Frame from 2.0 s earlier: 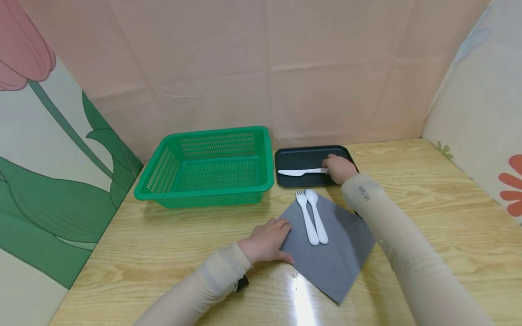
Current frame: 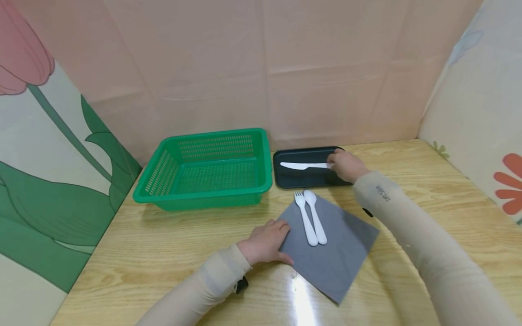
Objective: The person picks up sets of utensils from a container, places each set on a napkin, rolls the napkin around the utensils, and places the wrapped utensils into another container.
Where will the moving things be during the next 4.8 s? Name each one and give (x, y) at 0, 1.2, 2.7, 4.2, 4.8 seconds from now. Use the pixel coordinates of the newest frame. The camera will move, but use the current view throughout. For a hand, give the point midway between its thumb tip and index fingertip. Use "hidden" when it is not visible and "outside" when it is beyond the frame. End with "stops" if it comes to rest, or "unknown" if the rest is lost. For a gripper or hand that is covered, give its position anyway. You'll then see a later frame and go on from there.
white plastic knife: (310, 166) (311, 168) (312, 169) (316, 174) (318, 176)
right hand: (339, 167) (341, 169) (343, 173) (349, 180) (351, 184)

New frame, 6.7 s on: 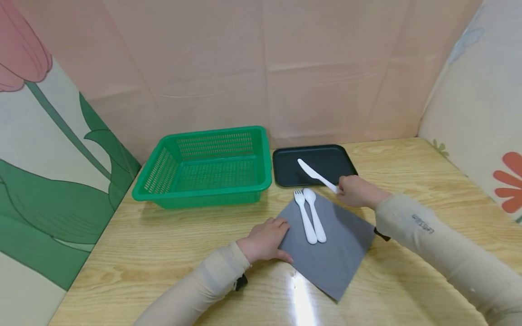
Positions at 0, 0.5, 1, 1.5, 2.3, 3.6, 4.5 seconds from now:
white plastic knife: (321, 178) (324, 181) (325, 184) (328, 185) (327, 193) (328, 205) (328, 211)
right hand: (350, 193) (350, 198) (348, 204) (345, 207) (341, 213) (342, 223) (341, 229)

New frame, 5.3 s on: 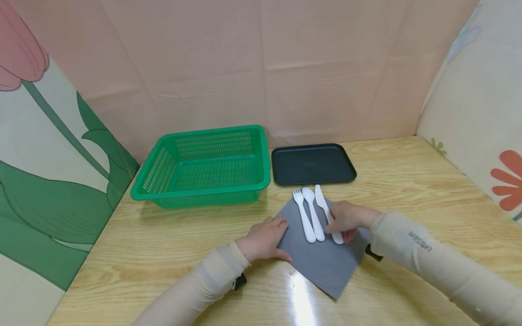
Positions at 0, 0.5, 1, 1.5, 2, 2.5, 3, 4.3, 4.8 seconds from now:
left hand: (300, 241) (300, 242) (300, 242) (300, 242) (300, 242) (300, 242) (300, 242) (298, 256) (299, 256)
right hand: (340, 228) (337, 228) (335, 223) (334, 221) (334, 221) (334, 221) (336, 218) (360, 257) (358, 256)

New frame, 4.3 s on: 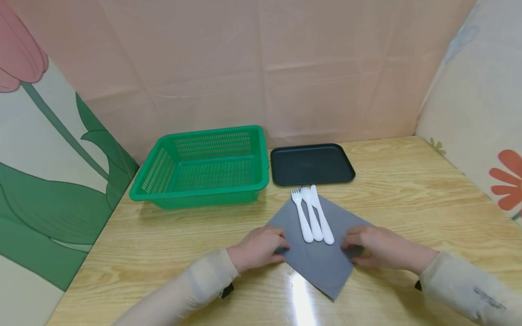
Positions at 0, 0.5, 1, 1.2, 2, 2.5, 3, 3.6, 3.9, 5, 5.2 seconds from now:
gray napkin: (322, 243) (322, 243) (321, 242) (321, 242) (318, 241) (318, 235) (316, 228) stops
left hand: (297, 256) (297, 256) (303, 253) (304, 252) (299, 242) (300, 245) (293, 244) (291, 237) (291, 235) stops
right hand: (359, 257) (357, 256) (356, 247) (355, 245) (352, 247) (352, 243) (354, 238) (353, 233) stops

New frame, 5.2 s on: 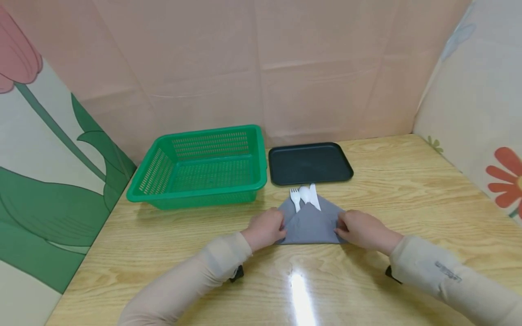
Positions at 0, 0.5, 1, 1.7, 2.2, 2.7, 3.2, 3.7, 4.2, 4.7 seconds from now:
left hand: (292, 233) (303, 233) (305, 233) (308, 234) (307, 233) (308, 233) (313, 233) (314, 233) (321, 234) (322, 236)
right hand: (349, 233) (340, 229) (338, 229) (337, 230) (338, 230) (336, 229) (338, 230) (339, 234) stops

